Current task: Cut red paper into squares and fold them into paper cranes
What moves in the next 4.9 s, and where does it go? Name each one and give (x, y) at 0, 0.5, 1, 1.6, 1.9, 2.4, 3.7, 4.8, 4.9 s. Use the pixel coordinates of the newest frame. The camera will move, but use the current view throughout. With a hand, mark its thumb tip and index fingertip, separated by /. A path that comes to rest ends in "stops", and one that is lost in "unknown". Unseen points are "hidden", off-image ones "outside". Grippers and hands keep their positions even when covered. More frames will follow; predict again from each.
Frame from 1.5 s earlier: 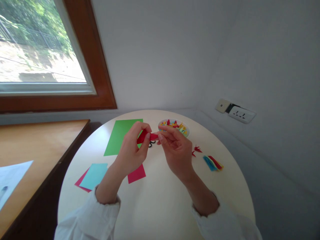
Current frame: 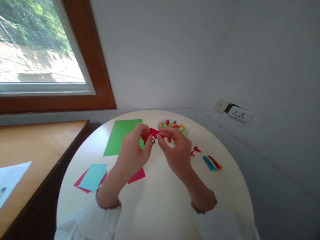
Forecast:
left hand: (149, 136)/(150, 135) (151, 137)/(151, 137) (151, 136)/(147, 134) (151, 134)/(146, 133) (151, 131)/(145, 131) (147, 133)/(144, 131) (154, 139)/(153, 134) (155, 134)/(153, 138) (154, 134)/(152, 138)
right hand: (159, 135)/(159, 131) (158, 136)/(157, 135) (157, 135)/(155, 136) (157, 136)/(151, 134) (156, 137)/(148, 133) (158, 138)/(158, 138) (157, 138)/(160, 140) (154, 138)/(156, 138) (155, 137)/(157, 136)

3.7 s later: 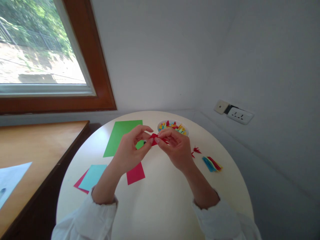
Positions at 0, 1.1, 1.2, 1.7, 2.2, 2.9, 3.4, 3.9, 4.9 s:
folded red paper crane: (154, 139) (152, 139) (152, 139) (152, 139) (152, 137) (152, 138) (152, 138) (155, 140) (160, 171)
left hand: (153, 140)/(152, 135) (154, 135)/(152, 139) (153, 135)/(152, 139) (151, 134)/(151, 138) (150, 133)/(151, 135) (152, 133)/(152, 136) (152, 136)/(153, 138) (156, 141)/(157, 149) (159, 175)/(158, 172)
right hand: (157, 139)/(159, 141) (154, 139)/(156, 139) (155, 138)/(157, 137) (158, 135)/(158, 132) (153, 138)/(155, 140) (154, 138)/(156, 141) (156, 137)/(155, 141) (156, 137)/(154, 140) (162, 167)/(162, 167)

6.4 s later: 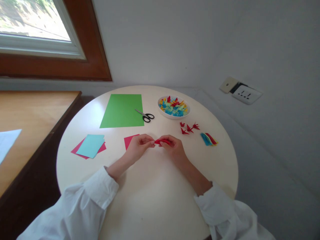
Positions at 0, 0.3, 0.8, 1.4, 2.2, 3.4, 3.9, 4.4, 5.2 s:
left hand: (157, 142)/(155, 143) (157, 143)/(155, 144) (158, 143)/(156, 145) (158, 144)/(155, 145) (160, 144)/(157, 140) (160, 142)/(157, 144) (159, 143)/(156, 144) (157, 145)/(158, 147) (153, 145)/(152, 148)

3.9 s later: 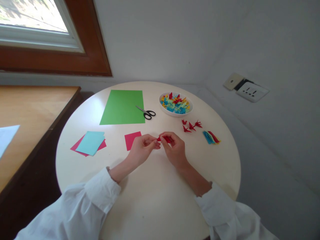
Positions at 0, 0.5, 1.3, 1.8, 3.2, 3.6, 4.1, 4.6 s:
folded red paper crane: (161, 139) (158, 140) (156, 140) (155, 139) (155, 141) (155, 141) (155, 143) (154, 143)
left hand: (161, 141)/(157, 142) (158, 143)/(159, 145) (154, 142)/(153, 146) (155, 141)/(151, 143) (152, 139)/(154, 139) (154, 140)/(153, 142) (156, 140)/(153, 144) (155, 141)/(153, 145)

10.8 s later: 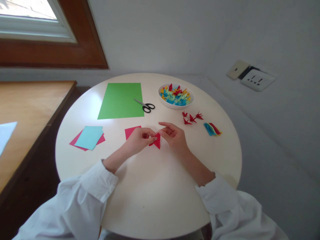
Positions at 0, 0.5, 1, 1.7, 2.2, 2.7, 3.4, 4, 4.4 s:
folded red paper crane: (157, 140) (155, 135) (156, 131) stops
left hand: (155, 139)/(155, 143) (155, 133)/(153, 136) (155, 130)/(155, 132) (156, 130)/(154, 131) (152, 134)/(155, 136) (152, 135)/(154, 137) (154, 134)/(156, 133) (156, 132)/(156, 134) (159, 133)/(155, 135)
right hand: (159, 132)/(158, 124) (160, 129)/(158, 129) (157, 135)/(159, 121) (160, 134)/(159, 123) (157, 136)/(157, 134) (161, 138)/(160, 138) (158, 137)/(159, 134) stops

